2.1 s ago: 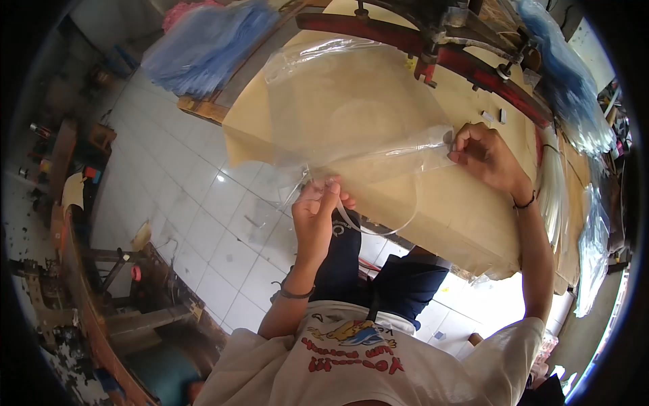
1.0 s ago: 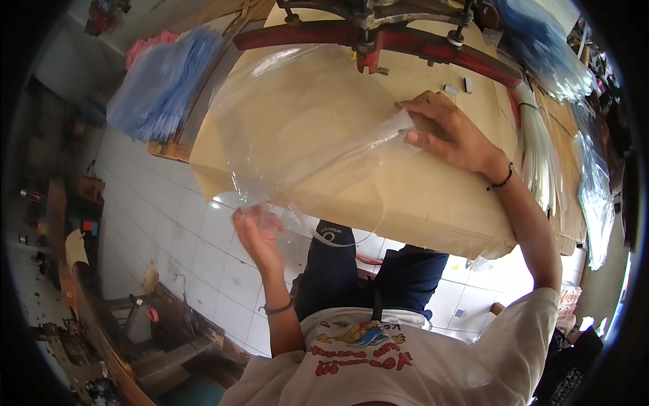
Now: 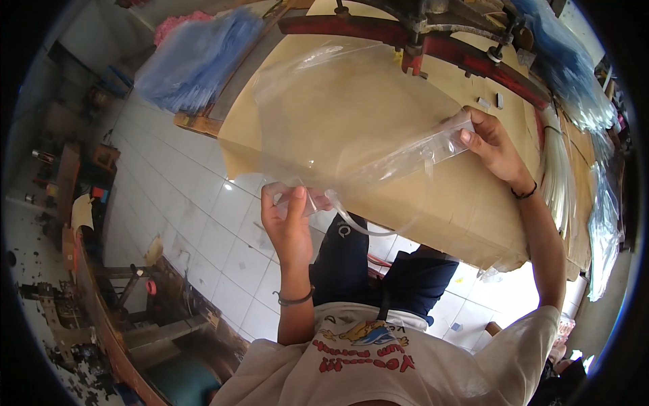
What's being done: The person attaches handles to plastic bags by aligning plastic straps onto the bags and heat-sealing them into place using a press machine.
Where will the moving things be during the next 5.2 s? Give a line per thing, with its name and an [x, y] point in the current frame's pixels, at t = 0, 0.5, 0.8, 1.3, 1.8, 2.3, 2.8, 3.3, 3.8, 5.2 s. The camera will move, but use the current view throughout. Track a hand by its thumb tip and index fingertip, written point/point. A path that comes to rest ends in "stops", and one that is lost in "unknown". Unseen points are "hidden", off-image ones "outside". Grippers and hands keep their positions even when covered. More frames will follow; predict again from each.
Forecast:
clear plastic bag with strap handle: [350, 124] [345, 123] [347, 121] [349, 125] [364, 127] [365, 127] [356, 161] hidden [607, 223] [611, 201]
left hand: [298, 191]/[295, 182] [314, 194]/[319, 171] [319, 196]/[315, 172] [332, 189]/[337, 172] [340, 195]/[339, 176] [360, 205]/[355, 184] [406, 251]/[402, 219] [390, 282]/[400, 268] [356, 253]/[362, 243] [190, 68]/[184, 68]
right hand: [455, 134]/[446, 130] [445, 138]/[445, 123] [446, 139]/[443, 124] [445, 141]/[439, 122] [441, 147]/[439, 118] [442, 147]/[449, 114] [476, 128]/[467, 92] unknown

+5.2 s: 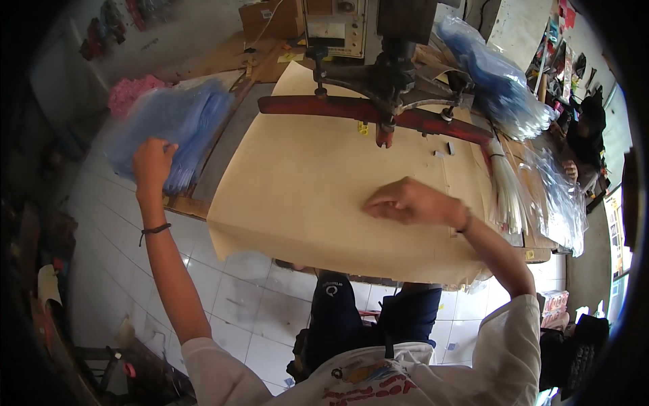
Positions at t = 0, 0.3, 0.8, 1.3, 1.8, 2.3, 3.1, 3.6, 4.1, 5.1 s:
clear plastic bag without handle: [170, 130] [174, 127] [176, 122] [183, 126] [307, 197] [302, 187] [324, 183] [323, 183] [314, 183] [318, 186]
left hand: [171, 143]/[164, 143] [161, 136]/[156, 141] [144, 124]/[139, 134] [120, 121]/[118, 124] [278, 272]/[296, 259] [264, 265]/[269, 252] [296, 238]/[275, 246] [277, 240]/[265, 246] [270, 250]/[270, 247] [278, 262]/[267, 253]
right hand: [379, 212]/[369, 209] [368, 207]/[362, 204] [370, 208]/[362, 204] [369, 207]/[361, 203] [373, 207]/[364, 186] [380, 235]/[372, 215] [386, 203]/[393, 202] [387, 202]/[395, 196] [383, 198]/[394, 190] [386, 195]/[393, 188]

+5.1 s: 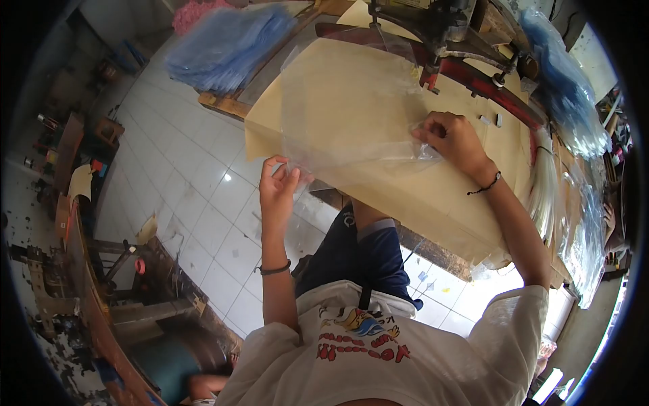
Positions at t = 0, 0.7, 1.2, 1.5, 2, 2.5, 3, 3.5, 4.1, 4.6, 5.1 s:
clear plastic bag without handle: [353, 107] [349, 106] [336, 123] [336, 159] [348, 160] [355, 158] [354, 151] [352, 150] [353, 148] [359, 146] [360, 147]
left hand: [297, 167]/[290, 157] [304, 173]/[304, 161] [328, 209]/[326, 198] [380, 243]/[377, 223] [415, 146]/[420, 126] [405, 141]/[416, 117] [410, 125]/[409, 125] [414, 127]/[407, 127] [405, 130]/[406, 117] [416, 135]/[414, 128] [410, 136]/[407, 125]
right hand: [418, 135]/[427, 132] [422, 132]/[432, 133] [426, 139]/[436, 133] [426, 140]/[432, 129] [432, 136]/[433, 127] [428, 135]/[425, 129] stops

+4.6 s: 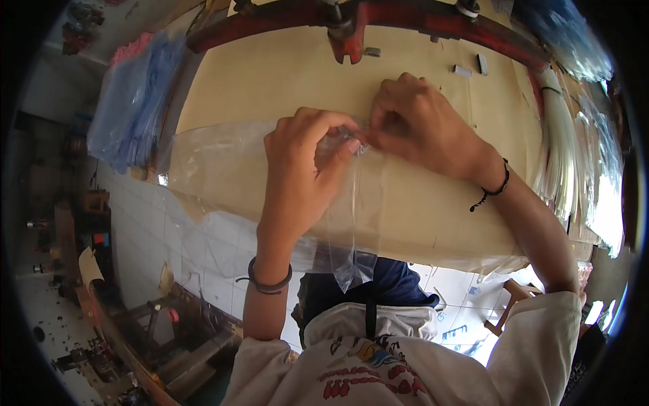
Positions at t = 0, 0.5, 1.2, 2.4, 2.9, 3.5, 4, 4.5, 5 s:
clear plastic bag without handle: [279, 195] [281, 195] [282, 197] [292, 219] [290, 231] [281, 235] [189, 366] [189, 249] [241, 222]
left hand: [358, 143]/[352, 131] [350, 145]/[343, 127] [354, 138]/[346, 127] [401, 313]/[395, 301] [340, 278]/[362, 258] [359, 281]/[371, 272] [243, 378]/[230, 366] outside/[262, 384] [262, 303]/[281, 282]
right hand: [375, 135]/[384, 126] [374, 136]/[385, 124] [374, 133]/[386, 119] [362, 180]/[370, 113] [361, 174]/[367, 109] [362, 176]/[366, 112] [347, 307]/[311, 234] [304, 302]/[291, 276] [329, 275]/[315, 243]

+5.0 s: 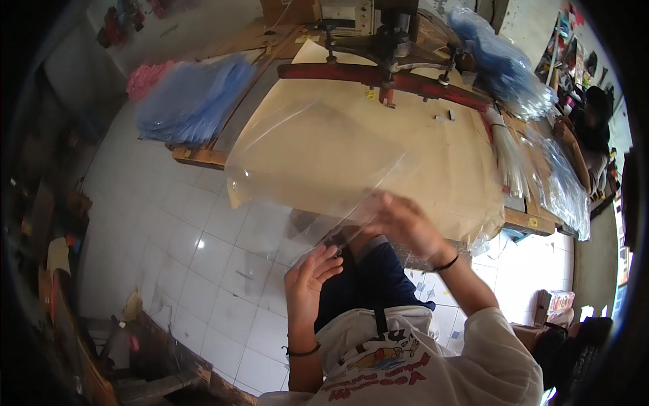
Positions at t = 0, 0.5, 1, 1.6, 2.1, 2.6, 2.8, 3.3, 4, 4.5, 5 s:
clear plastic bag without handle: [316, 175] [298, 176] [325, 126] [378, 99] [380, 101] [391, 102] [393, 96] [396, 98] [397, 97] [396, 95] [390, 95]
left hand: [308, 256]/[321, 246] [309, 250]/[324, 249] [285, 171]/[295, 163] [314, 117]/[325, 112] [318, 107]/[324, 106] [341, 97]/[343, 97] [343, 91]/[344, 89] [339, 91]/[344, 90] [341, 91]/[347, 89] [341, 92]/[347, 88] [349, 93]/[351, 90]
right hand: [382, 197]/[363, 196] [375, 129]/[378, 152] [394, 120]/[385, 119] [425, 112]/[419, 118] [432, 119]/[424, 125] [445, 109]/[437, 111] [441, 109]/[435, 108] [440, 109]/[437, 107] [444, 108]/[443, 108] [444, 102]/[439, 101] [437, 100]/[432, 93]

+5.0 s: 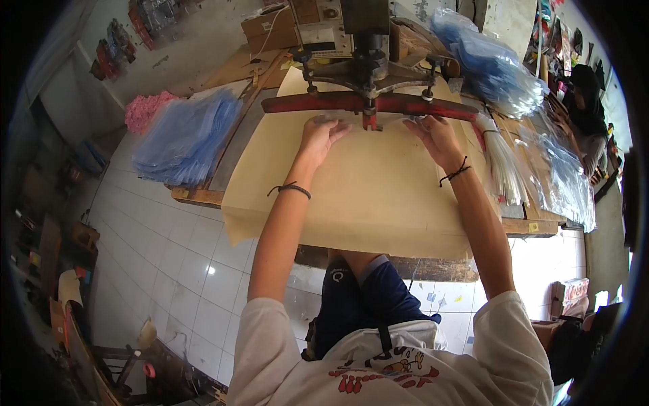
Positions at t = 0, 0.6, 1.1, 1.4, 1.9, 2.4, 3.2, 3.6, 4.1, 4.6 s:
clear plastic bag without handle: [375, 118] [382, 119] [381, 120] [383, 118] [389, 119] [392, 119] [395, 119] [393, 119] stops
left hand: [334, 120]/[335, 117] [345, 133]/[345, 119] [348, 130]/[341, 129] [350, 127]/[349, 124] [357, 128]/[354, 124] [356, 130]/[359, 120] [353, 129]/[349, 125] [349, 132]/[346, 129] [352, 128]/[354, 123] [354, 129]/[356, 124]
right hand: [422, 116]/[417, 109] [424, 118]/[423, 122] [400, 158]/[400, 149] [400, 154]/[403, 128] [399, 156]/[403, 132] [411, 157]/[418, 143] [429, 135]/[425, 119] [432, 136]/[425, 123] [426, 135]/[419, 119] [424, 133]/[421, 119]

